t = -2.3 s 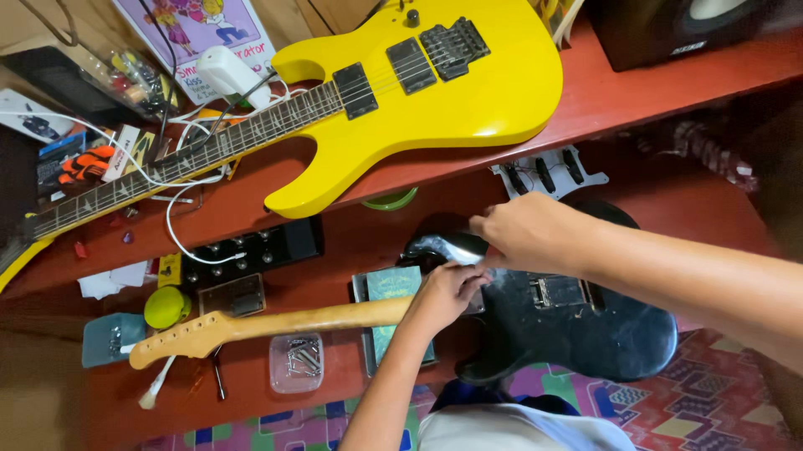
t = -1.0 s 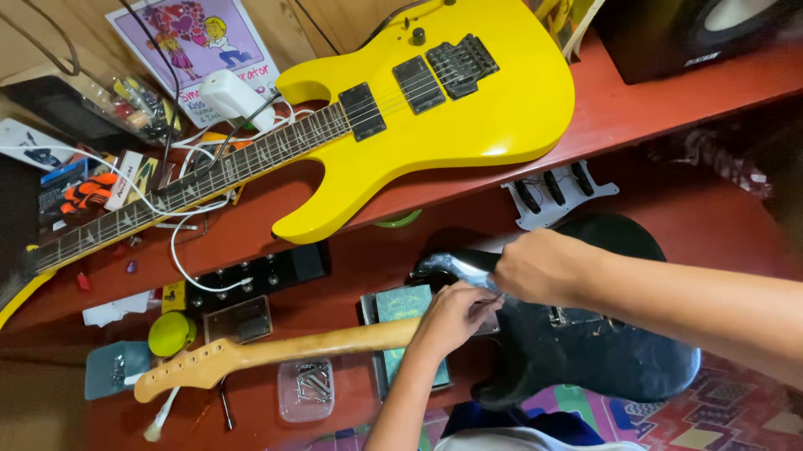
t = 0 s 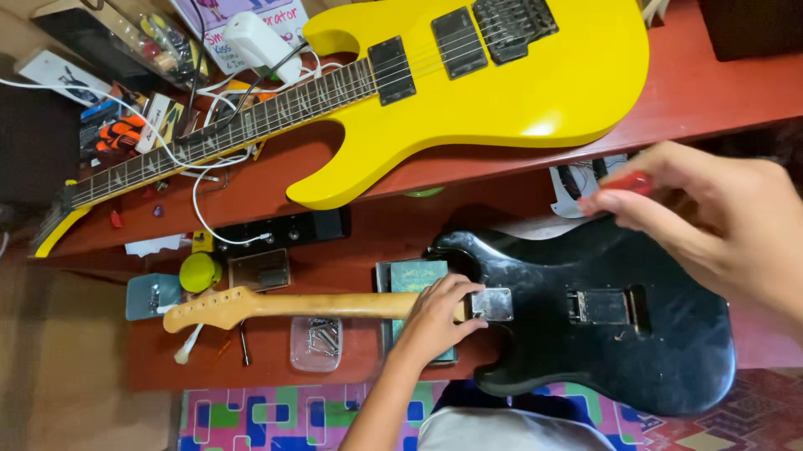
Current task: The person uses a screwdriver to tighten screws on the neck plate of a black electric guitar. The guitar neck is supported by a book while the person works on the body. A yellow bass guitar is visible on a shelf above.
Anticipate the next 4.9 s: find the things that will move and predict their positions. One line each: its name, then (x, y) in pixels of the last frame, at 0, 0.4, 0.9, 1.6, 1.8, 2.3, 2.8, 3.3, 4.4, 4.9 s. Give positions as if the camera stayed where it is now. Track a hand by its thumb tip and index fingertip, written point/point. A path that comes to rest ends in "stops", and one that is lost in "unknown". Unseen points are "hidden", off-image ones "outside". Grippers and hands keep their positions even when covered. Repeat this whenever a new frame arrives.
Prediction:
red-handled screwdriver: (605, 194) (623, 328) (456, 341) (271, 375) (266, 370) (345, 362) (419, 344) (443, 321) (534, 306) (524, 309)
left hand: (484, 322)/(483, 289) (479, 319)/(481, 285) (452, 387)/(449, 353) (263, 392)/(278, 391) (256, 387)/(274, 385) (331, 376)/(346, 378) (412, 363)/(427, 362) (433, 344)/(453, 327) (482, 315)/(478, 300) (473, 316)/(473, 304)
right hand: (606, 211)/(605, 197) (662, 308)/(641, 313) (462, 322)/(462, 327) (351, 330)/(351, 341) (321, 344)/(330, 337) (480, 345)/(489, 336) (473, 313)/(476, 311) (464, 329)/(467, 308) (534, 301)/(526, 315) (519, 307)/(520, 318)

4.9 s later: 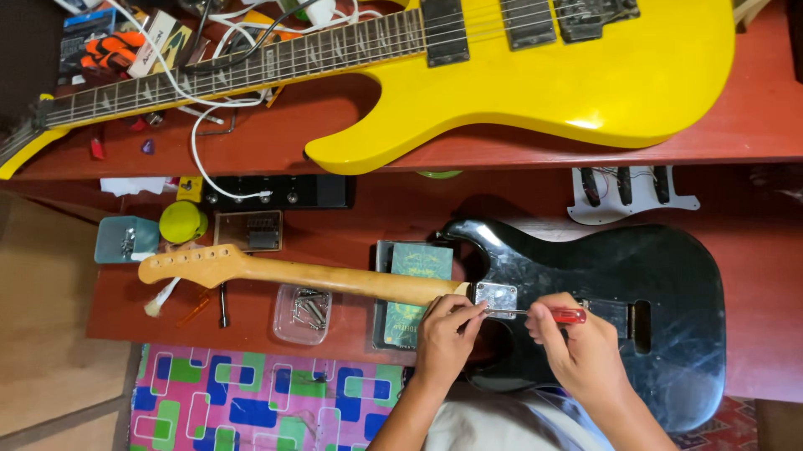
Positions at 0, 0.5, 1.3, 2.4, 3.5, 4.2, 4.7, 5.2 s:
red-handled screwdriver: (542, 313) (539, 315) (526, 292) (522, 287) (509, 297) (503, 288) hidden hidden
left hand: (482, 312)/(485, 301) (481, 314)/(486, 303) (554, 300)/(551, 280) (526, 296)/(543, 275) (543, 315)/(527, 288) (506, 298)/(509, 286) (513, 313)/(514, 307) (513, 316)/(514, 310)
right hand: (539, 311)/(535, 322) (538, 313)/(534, 323) (519, 309)/(529, 310) (516, 302)/(508, 292) (505, 298)/(516, 290) (527, 320)/(512, 275) (500, 320)/(522, 300) (529, 305)/(474, 294)

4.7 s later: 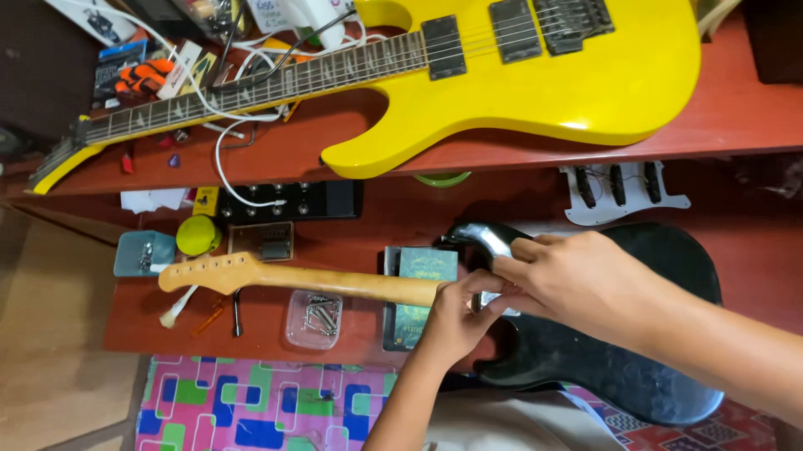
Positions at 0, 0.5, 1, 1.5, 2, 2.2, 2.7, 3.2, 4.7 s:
left hand: (512, 297)/(512, 292) (512, 299)/(513, 295) (500, 295)/(515, 296) (502, 292)/(516, 292) (504, 294)/(511, 290) (504, 295)/(508, 297) (498, 287)/(501, 286) (504, 297)/(511, 299) (520, 304)/(527, 292)
right hand: (500, 303)/(520, 283) (526, 288)/(475, 281) (524, 284)/(514, 286) (512, 287)/(519, 284) (513, 288)/(524, 288) (498, 299)/(512, 281) (531, 286)/(475, 266) (515, 285)/(516, 289) (512, 300)/(516, 295)

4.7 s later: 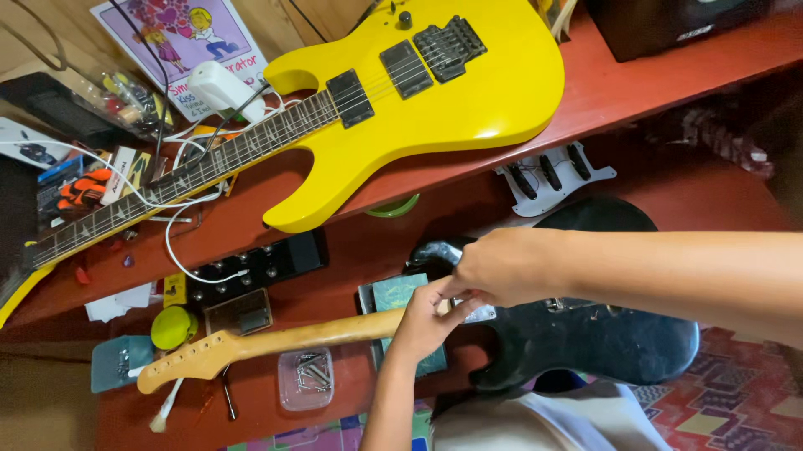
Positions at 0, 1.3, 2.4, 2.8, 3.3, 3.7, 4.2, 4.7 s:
red-handled screwdriver: hidden hidden hidden (428, 275) (262, 418) (220, 416) (107, 450) outside
clear plastic tub of screws: (306, 377) (306, 377) (306, 377) (306, 377) (306, 377) (292, 383) (128, 429) (123, 418)
left hand: (485, 303)/(487, 291) (478, 307)/(477, 301) (467, 307)/(458, 316) (432, 300)/(439, 298) (260, 437)/(256, 406) (226, 418)/(234, 413) outside outside
right hand: (473, 302)/(476, 296) (470, 300)/(492, 290) (467, 293)/(469, 301) (425, 300)/(450, 260) (345, 399)/(363, 372) (321, 399)/(325, 376) outside/(156, 437) (328, 432)/(334, 427)

